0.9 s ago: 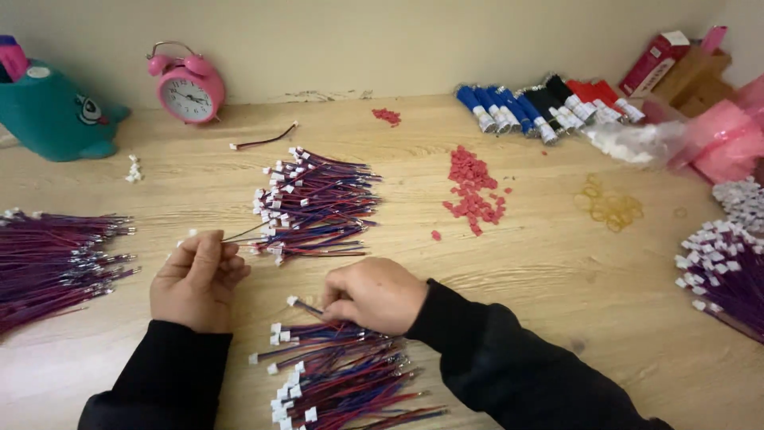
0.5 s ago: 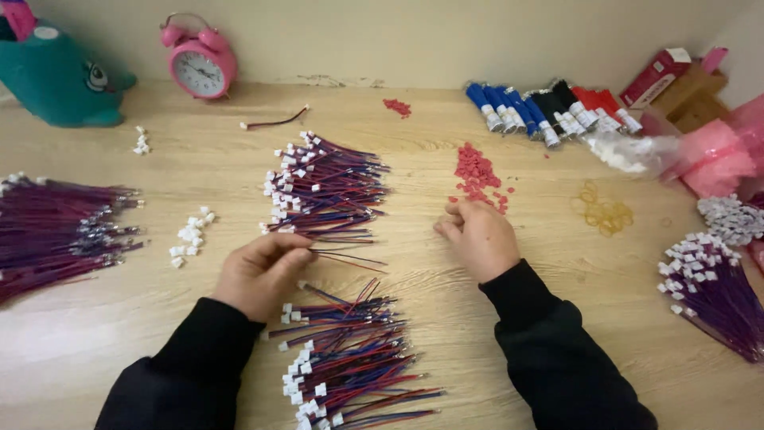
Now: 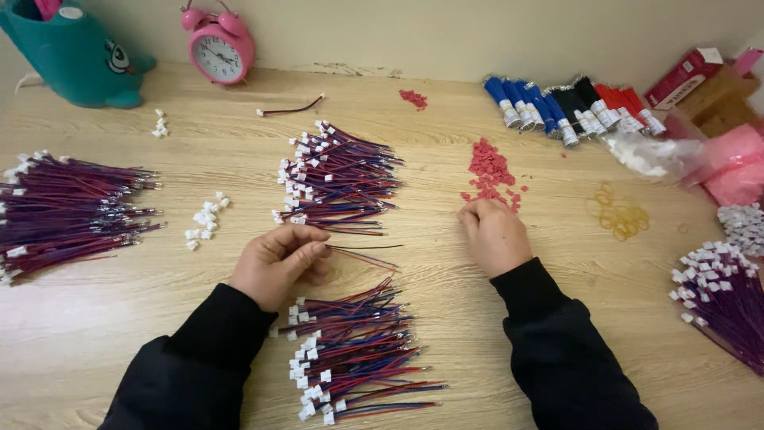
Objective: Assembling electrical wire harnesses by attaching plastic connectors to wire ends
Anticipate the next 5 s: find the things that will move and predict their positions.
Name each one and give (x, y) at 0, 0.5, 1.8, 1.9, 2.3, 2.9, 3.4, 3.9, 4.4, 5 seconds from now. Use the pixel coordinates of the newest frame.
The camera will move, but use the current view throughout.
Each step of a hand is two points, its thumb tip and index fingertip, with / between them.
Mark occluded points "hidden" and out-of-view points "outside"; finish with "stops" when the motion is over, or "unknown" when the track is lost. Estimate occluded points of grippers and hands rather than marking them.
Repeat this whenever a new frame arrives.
wire harness with white plug: (349, 251) (352, 252) (347, 253) (341, 255) (338, 260) (335, 268) (335, 261) (328, 251) (330, 255) (341, 253)
small red plastic connector: hidden hidden (363, 240) (344, 241) (335, 244) (328, 245) (321, 245) (324, 239) stops
left hand: (324, 246)/(327, 236) (323, 248)/(327, 239) (336, 253)/(338, 239) (336, 252)/(336, 236) (332, 253)/(336, 244) (326, 252)/(333, 251) (325, 255)/(330, 252) (325, 250)/(325, 243) (324, 251)/(326, 246) (324, 243)/(327, 239)
right hand: (464, 216)/(465, 213) (458, 224)/(462, 218) (367, 237)/(366, 237) (349, 243)/(350, 239) (340, 241)/(342, 239) (323, 251)/(310, 243) (333, 244)/(330, 237) (326, 244)/(324, 235) (326, 237)/(327, 239) (364, 215)/(363, 213)

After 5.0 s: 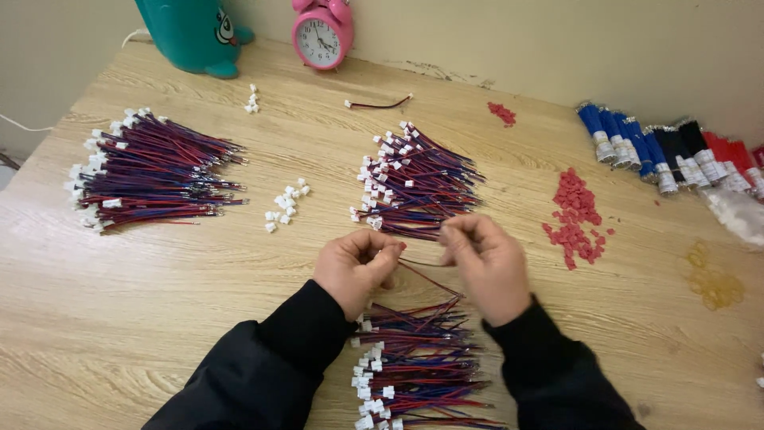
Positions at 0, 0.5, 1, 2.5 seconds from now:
wire harness with white plug: (415, 265) (416, 260) (409, 253) (397, 251)
right hand: (448, 231)/(446, 229) (438, 253)/(428, 242) (416, 240)/(413, 241) (403, 243)/(396, 236)

